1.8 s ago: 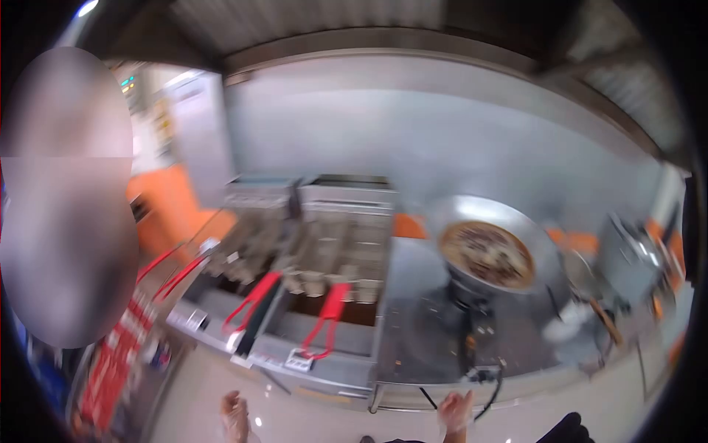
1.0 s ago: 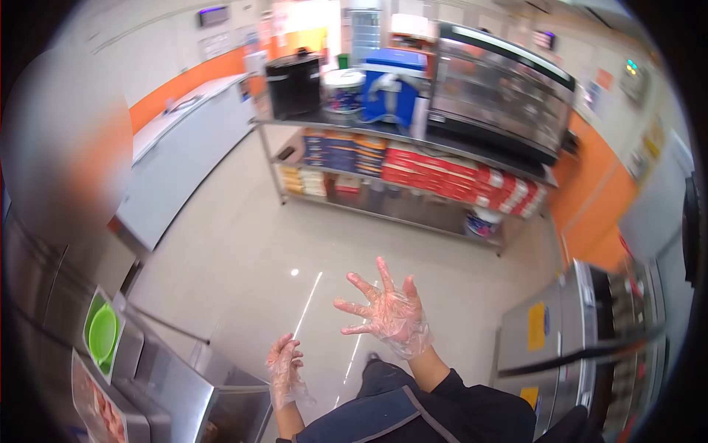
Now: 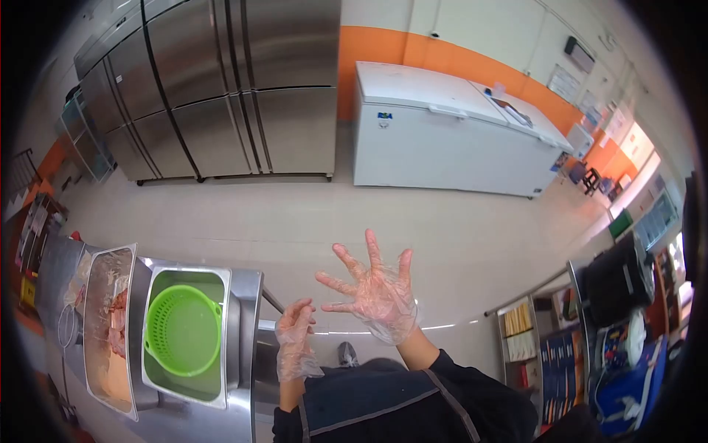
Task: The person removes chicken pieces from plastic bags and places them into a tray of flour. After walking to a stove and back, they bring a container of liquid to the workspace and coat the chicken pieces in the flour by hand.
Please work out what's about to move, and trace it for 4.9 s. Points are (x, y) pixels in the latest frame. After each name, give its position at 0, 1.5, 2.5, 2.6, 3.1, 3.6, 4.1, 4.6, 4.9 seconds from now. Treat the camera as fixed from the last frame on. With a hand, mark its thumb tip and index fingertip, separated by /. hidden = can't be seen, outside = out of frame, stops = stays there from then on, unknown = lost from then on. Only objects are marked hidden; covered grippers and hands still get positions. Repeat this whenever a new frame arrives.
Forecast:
left hand: (308, 307)/(309, 301) (152, 177)/(146, 177) (96, 241)/(96, 243) (93, 237)/(91, 241) (96, 253)/(93, 256) (101, 270)/(100, 273) (95, 285)/(96, 285) (94, 277)/(97, 279) (99, 277)/(100, 278)
right hand: (411, 251)/(369, 232) (132, 141)/(117, 151) (78, 219)/(81, 229) (77, 225)/(81, 235) (74, 244)/(82, 254) (71, 254)/(79, 265) unknown

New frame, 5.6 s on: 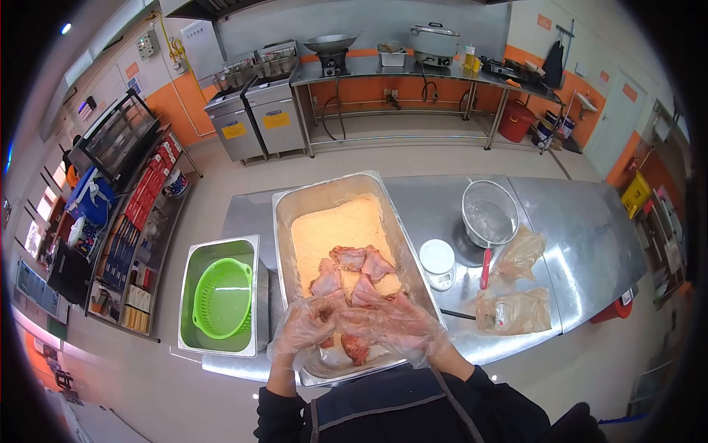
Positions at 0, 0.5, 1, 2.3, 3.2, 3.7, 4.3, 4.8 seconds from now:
left hand: (334, 314)/(336, 311) (345, 310)/(348, 299) (342, 311)/(343, 304) (346, 311)/(347, 300) (345, 304)/(340, 301) (367, 321)/(376, 311) (345, 276)/(341, 270) (332, 264)/(331, 268)
right hand: (395, 291)/(353, 298) (377, 307)/(351, 311) (377, 308)/(352, 311) (392, 305)/(354, 312) (387, 303)/(349, 307) (378, 322)/(353, 316) (382, 311)/(357, 306) (410, 288)/(372, 288)

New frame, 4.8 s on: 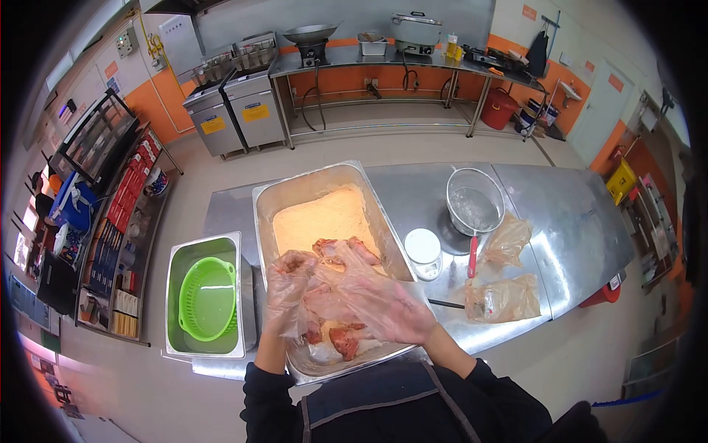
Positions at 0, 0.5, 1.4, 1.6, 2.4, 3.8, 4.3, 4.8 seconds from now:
left hand: (315, 260)/(315, 263) (288, 241)/(287, 239) (359, 306)/(357, 301) (361, 306)/(360, 298) (319, 289)/(318, 291) (344, 256)/(339, 244) (370, 298)/(361, 281) (372, 297)/(365, 284)
right hand: (398, 281)/(358, 283) (405, 284)/(373, 269) (411, 277)/(405, 249) (418, 274)/(409, 248) (420, 280)/(405, 249) (384, 257)/(339, 263) (388, 258)/(343, 265) (392, 259)/(352, 259)

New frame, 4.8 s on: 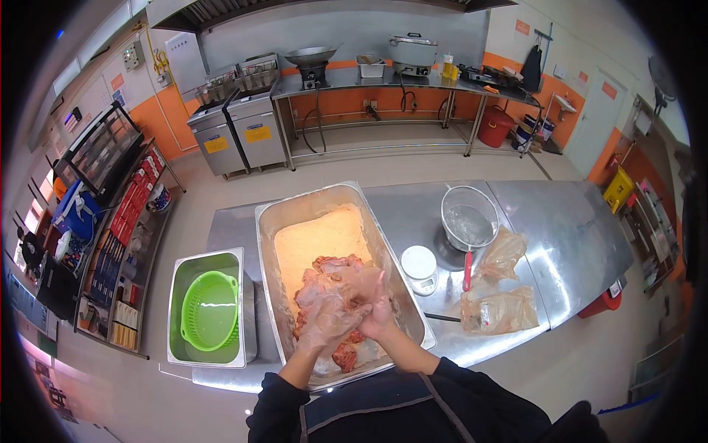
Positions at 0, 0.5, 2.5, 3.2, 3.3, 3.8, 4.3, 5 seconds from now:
left hand: (368, 307)/(361, 295) (362, 313)/(361, 310) (375, 319)/(372, 317) (376, 322)/(375, 322) (376, 321)/(374, 320) (351, 304)/(347, 284) (359, 314)/(362, 306) (376, 313)/(370, 305)
right hand: (387, 272)/(349, 273) (382, 269)/(365, 256) (341, 300)/(342, 270) (344, 290)/(344, 256) (341, 287)/(347, 252) (352, 261)/(392, 235) (347, 274)/(372, 243) (389, 260)/(371, 237)

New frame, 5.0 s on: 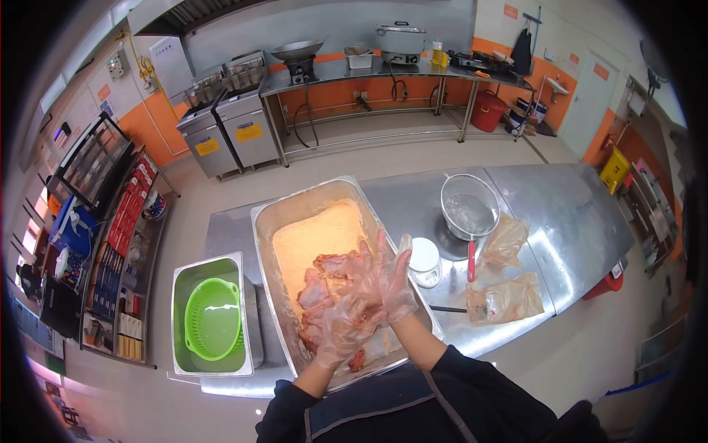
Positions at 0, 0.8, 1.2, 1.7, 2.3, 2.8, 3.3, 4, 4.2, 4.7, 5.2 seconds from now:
large steel tray of flour and chicken: (336, 275) (336, 275) (336, 275) (336, 275) (352, 280) (362, 294) (367, 296) (362, 317) (361, 314) (346, 316) (337, 304)
small reddish raw chicken piece: (356, 359) (356, 359) (356, 359) (356, 359) (391, 348) (421, 338) (440, 322) (437, 314) (433, 305) (408, 268) (365, 241)
left hand: (383, 313)/(376, 305) (289, 246)/(288, 240) (287, 249)/(283, 240) (288, 262)/(281, 253) (361, 259)/(350, 250) (327, 283)/(322, 266) (345, 319)/(341, 310) (312, 336)/(314, 323) (312, 347)/(312, 336) (321, 350)/(317, 337) (381, 336)/(381, 322)
right hand: (393, 257)/(372, 235) (347, 220)/(347, 212) (329, 225)/(330, 212) (342, 260)/(336, 249) (391, 337)/(393, 329) (428, 345)/(433, 339) (453, 313)/(449, 308) (451, 323)/(449, 316) (450, 312)/(449, 304) (430, 259)/(429, 254) (387, 218)/(386, 215)

